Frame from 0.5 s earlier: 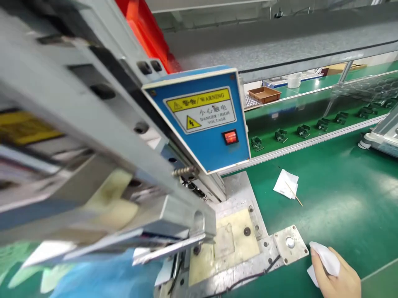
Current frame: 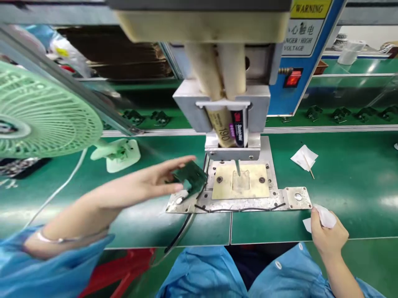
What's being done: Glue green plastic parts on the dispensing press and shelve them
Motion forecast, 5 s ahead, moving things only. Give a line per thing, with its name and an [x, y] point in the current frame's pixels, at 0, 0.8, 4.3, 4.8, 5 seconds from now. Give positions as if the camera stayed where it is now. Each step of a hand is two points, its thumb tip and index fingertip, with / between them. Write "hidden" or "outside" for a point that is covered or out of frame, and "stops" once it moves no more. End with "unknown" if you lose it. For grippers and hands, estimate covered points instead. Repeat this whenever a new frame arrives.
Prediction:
white wiping cloth: [323, 218] [322, 214] hidden hidden [312, 195]

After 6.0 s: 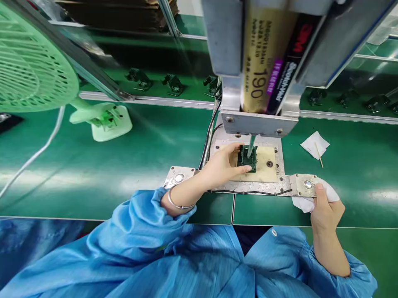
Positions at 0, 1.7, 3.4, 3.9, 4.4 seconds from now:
white wiping cloth: [323, 195] hidden hidden hidden [322, 206]
green plastic part: [248, 158] [237, 273] hidden hidden hidden
left hand: [253, 168]/[247, 147] outside/[218, 279] unknown

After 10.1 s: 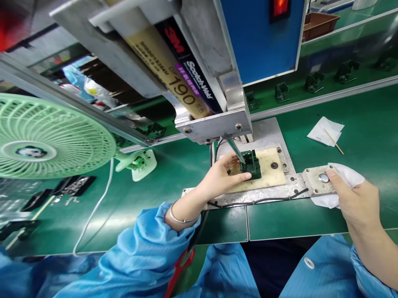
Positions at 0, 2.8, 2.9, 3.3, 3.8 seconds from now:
green plastic part: hidden hidden [197, 164] [247, 174] [250, 166]
right hand: [327, 171]/[331, 169] [325, 169]/[321, 169] stops

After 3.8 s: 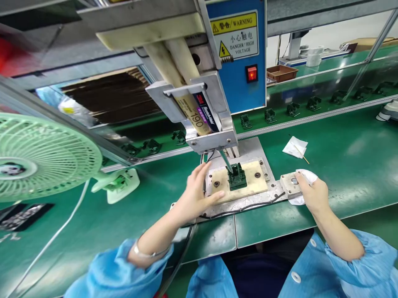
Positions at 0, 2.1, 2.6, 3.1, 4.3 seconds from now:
white wiping cloth: [305, 180] hidden hidden [306, 197] [310, 182]
left hand: [222, 191]/[211, 164] [181, 205]/[181, 203] stops

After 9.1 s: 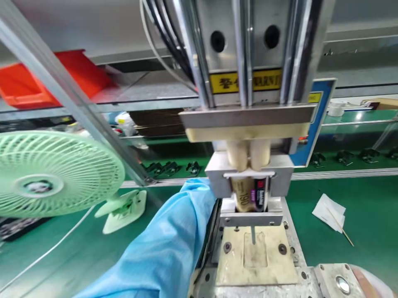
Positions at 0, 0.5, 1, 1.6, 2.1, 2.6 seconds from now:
green plastic part: hidden hidden [196, 242] [256, 244] stops

